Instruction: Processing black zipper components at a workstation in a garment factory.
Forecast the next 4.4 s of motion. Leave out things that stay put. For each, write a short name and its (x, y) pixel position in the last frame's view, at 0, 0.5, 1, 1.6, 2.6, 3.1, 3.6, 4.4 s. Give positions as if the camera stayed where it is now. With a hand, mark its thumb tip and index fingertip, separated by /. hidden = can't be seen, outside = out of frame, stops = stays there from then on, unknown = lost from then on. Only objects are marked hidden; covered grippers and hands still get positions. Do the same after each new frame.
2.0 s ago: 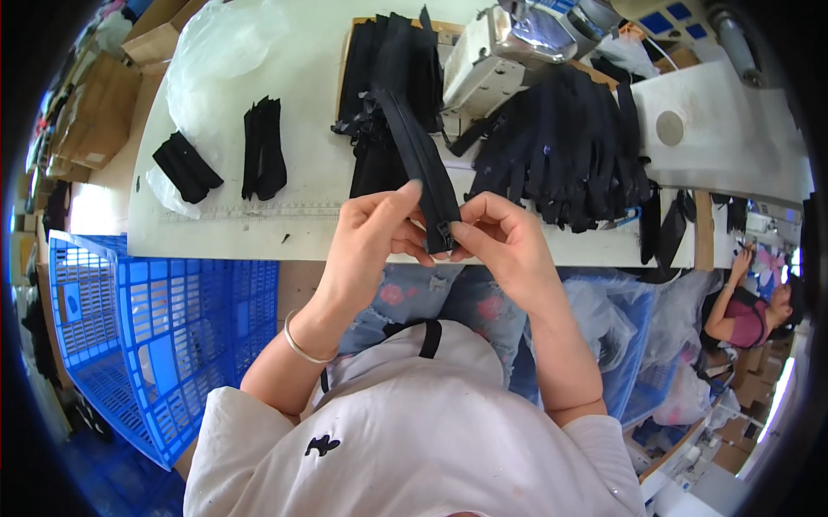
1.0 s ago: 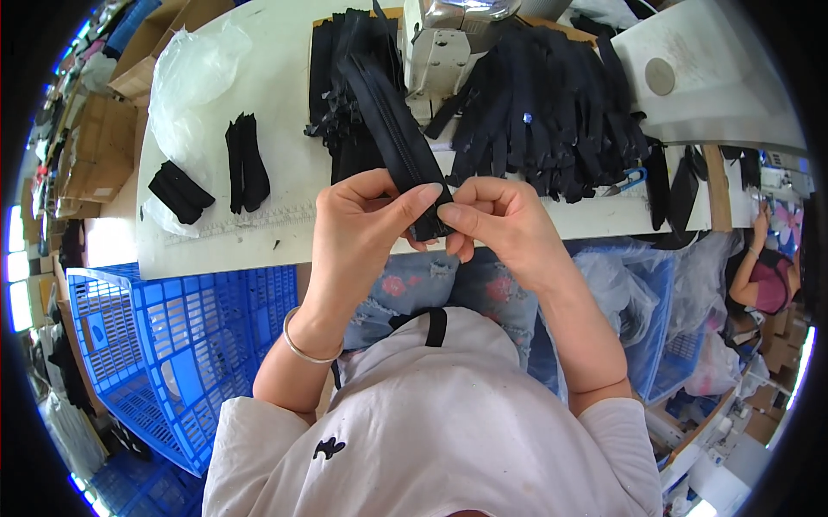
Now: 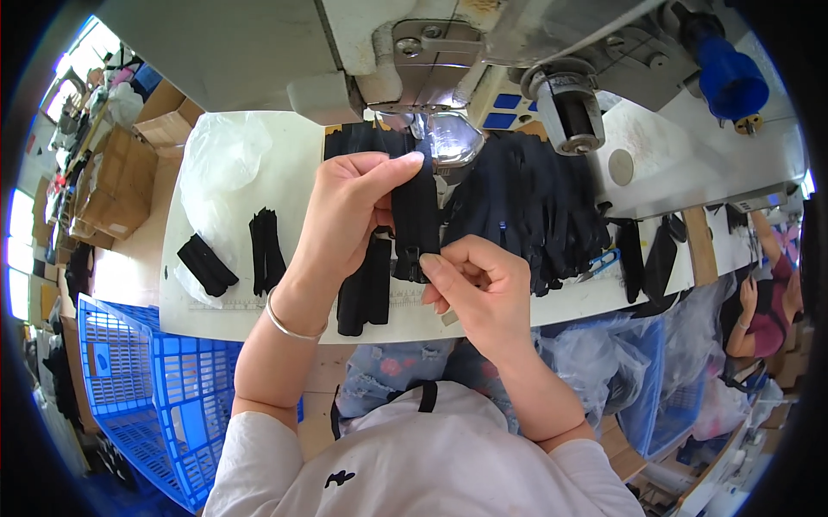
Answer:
black zipper with backing strip: (415, 207) (420, 198) (418, 193) (407, 152) (331, 148) (329, 199) (364, 168) hidden
left hand: (412, 154)/(407, 186) (418, 159)/(414, 192) (411, 220)/(414, 237) (396, 134)/(398, 142) (352, 204)/(352, 235) (339, 210)/(333, 253) (369, 183)/(354, 175) (470, 278)/(484, 282)
right hand: (426, 264)/(428, 275) (431, 253)/(435, 265) (429, 243)/(433, 253) (435, 203)/(434, 219) (366, 243)/(365, 267) (395, 252)/(384, 231) (505, 246)/(510, 229) (512, 282)/(523, 233)

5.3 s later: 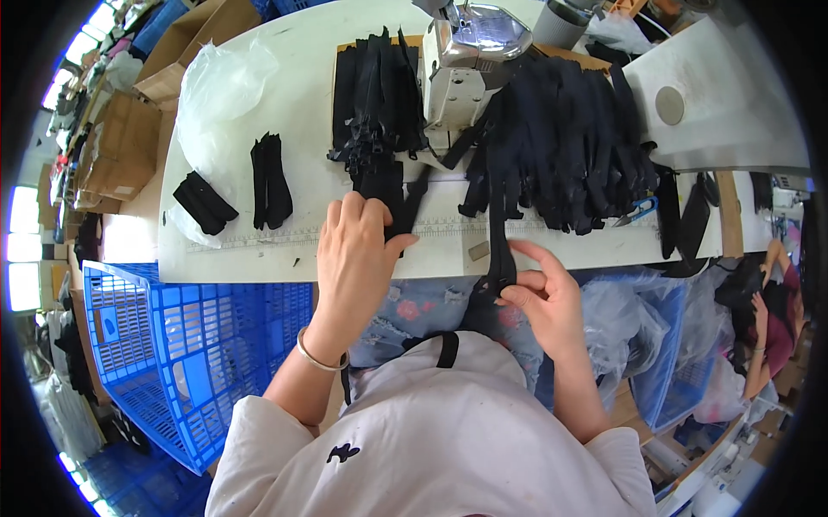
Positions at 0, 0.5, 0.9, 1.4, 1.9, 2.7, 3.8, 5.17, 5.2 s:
black zipper: (498, 226) (455, 234) (432, 200) (428, 199) (427, 153) (439, 113) (450, 111) (430, 64) (429, 63)
left hand: (405, 237)/(383, 223) (421, 240)/(428, 248) (448, 244)/(442, 262) (449, 238)/(429, 273) (440, 161)/(428, 192) (434, 72)/(430, 93) (441, 137)/(449, 138) (418, 19)/(417, 27) (417, 14)/(418, 23)
right hand: (505, 286)/(501, 264) (477, 290)/(481, 279) (461, 260)/(467, 264) (459, 264)/(456, 271) (464, 248)/(464, 257) (454, 192)/(464, 204) (460, 161)/(466, 174) (373, 283)/(361, 272) (369, 288)/(355, 274)

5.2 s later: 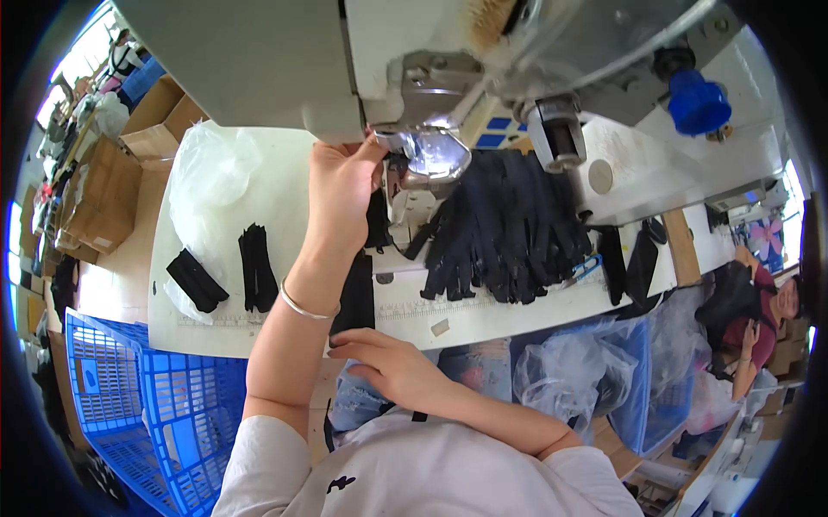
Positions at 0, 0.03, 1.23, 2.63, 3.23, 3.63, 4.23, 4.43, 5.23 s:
black zipper: (392, 174) (392, 174) hidden hidden hidden hidden hidden hidden (339, 176)
black zipper: hidden hidden (516, 198) (497, 248) (448, 309) (414, 324) (416, 310) (417, 309) (446, 332)
left hand: (382, 133)/(382, 141) (382, 129)/(382, 138) (472, 270)/(465, 220) (461, 241)/(468, 241) (465, 312)/(462, 325) (422, 318)/(427, 330) (437, 347)/(431, 341) (435, 352)/(431, 342) (350, 317)/(325, 307)
right hand: (353, 358)/(342, 348) (349, 362)/(337, 350) (522, 224)/(537, 178) (506, 293)/(499, 285) (448, 387)/(447, 373) (444, 383)/(442, 357) (432, 370)/(422, 365) (431, 371)/(423, 357) (459, 381)/(459, 367)

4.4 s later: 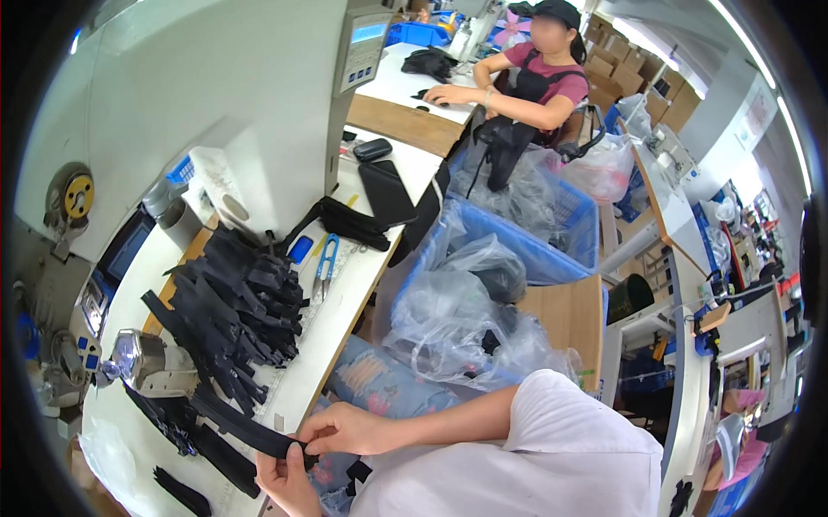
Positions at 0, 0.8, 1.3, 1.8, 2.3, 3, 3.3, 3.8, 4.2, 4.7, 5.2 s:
black zipper: (251, 430) (290, 420) (287, 373) (356, 293) (212, 437) (218, 433) (216, 430) (203, 428) (181, 429) (164, 406) (165, 405)
black fabric strip: hidden hidden (225, 479) (208, 479) (247, 453) hidden hidden hidden hidden hidden hidden
left hand: (291, 444)/(288, 438) (244, 469)/(228, 478) (243, 484)/(229, 485) (215, 496)/(212, 495) (239, 451)/(251, 444) (241, 440)/(255, 443) (242, 439)/(253, 441) (235, 440)/(243, 443) (199, 434)/(207, 434) (156, 403)/(170, 406) (151, 394)/(168, 409)
right hand: (309, 455)/(298, 450) (335, 441)/(323, 433) (342, 398)/(333, 391) (391, 330)/(385, 325) (260, 447)/(256, 440) (252, 441)/(260, 437) (258, 443)/(269, 445) (250, 443)/(261, 443) (237, 441)/(248, 441) (218, 435)/(230, 432) (214, 435)/(226, 435)

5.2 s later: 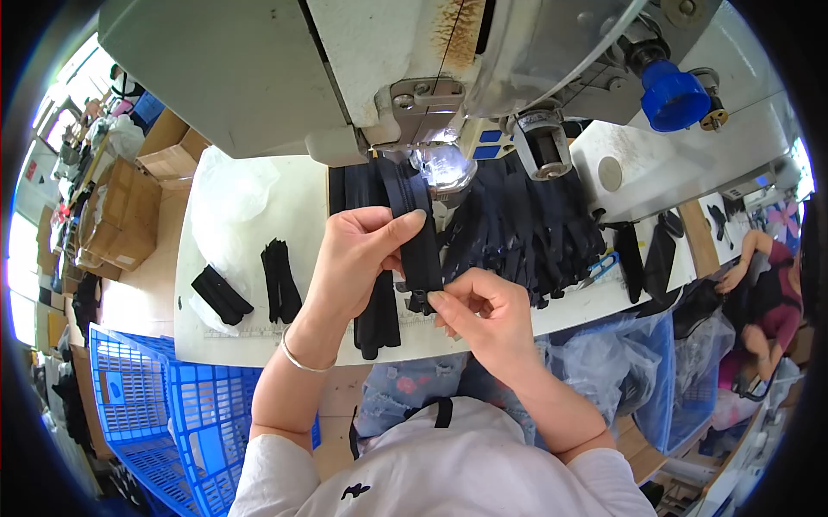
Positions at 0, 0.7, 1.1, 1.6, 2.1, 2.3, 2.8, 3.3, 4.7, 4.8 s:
black zipper: (414, 233) (416, 230) (417, 227) (421, 225) (424, 220) (424, 222) (419, 204) (411, 183) (356, 193) (356, 193)
left hand: (416, 212)/(415, 239) (416, 200)/(409, 227) (415, 193)/(412, 216) (419, 195)/(416, 222) (425, 249)/(420, 257) (422, 250)/(418, 257) (413, 214)/(410, 227) (395, 156)/(391, 169) (482, 277)/(492, 262) (490, 269)/(500, 247)
right hand: (433, 301)/(440, 309) (431, 287)/(436, 298) (430, 280)/(438, 294) (434, 274)/(440, 285) (442, 267)/(443, 278) (440, 272)/(442, 284) (434, 238)/(439, 255) (419, 289)/(417, 289) (534, 289)/(540, 282) (535, 293)/(540, 285)

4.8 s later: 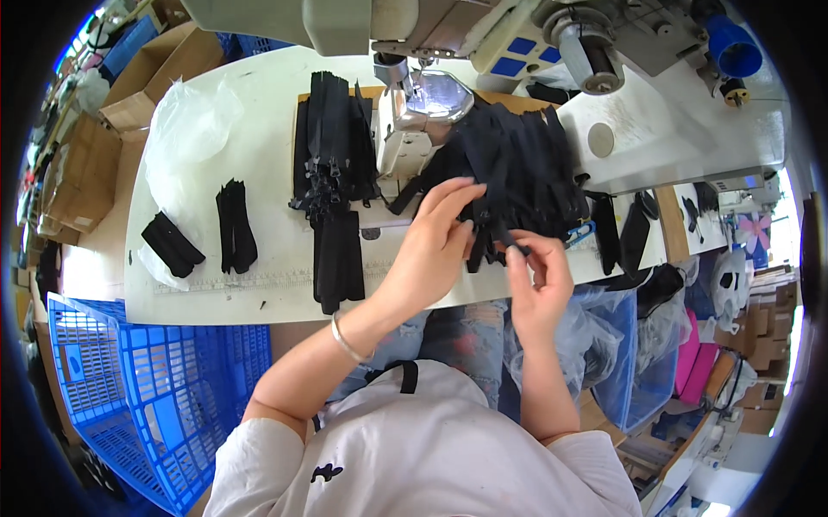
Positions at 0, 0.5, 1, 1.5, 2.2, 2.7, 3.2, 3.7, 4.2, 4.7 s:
black zipper: (498, 200) (575, 192) (456, 244) (469, 247) (417, 274) (431, 265) (358, 199) (370, 221) (378, 224) (386, 176)
black fabric strip: hidden hidden hidden hidden (345, 243) (345, 245) (346, 216) hidden hidden hidden
left hand: (468, 220)/(479, 197) (483, 228)/(495, 199) (465, 261)/(447, 244) (464, 276)/(446, 290) (353, 253)/(323, 248) (333, 264)/(331, 260) (348, 241)/(362, 244) (387, 257)/(389, 265) (397, 261)/(392, 274) (401, 188)/(395, 211)
right hand: (515, 249)/(521, 241) (582, 237)/(587, 232) (455, 325)/(462, 309) (460, 317)/(461, 309) (448, 319)/(447, 315) (455, 303)/(451, 294) (389, 262)/(387, 252) (409, 258)/(406, 263) (406, 275)/(404, 286) (422, 262)/(423, 273)

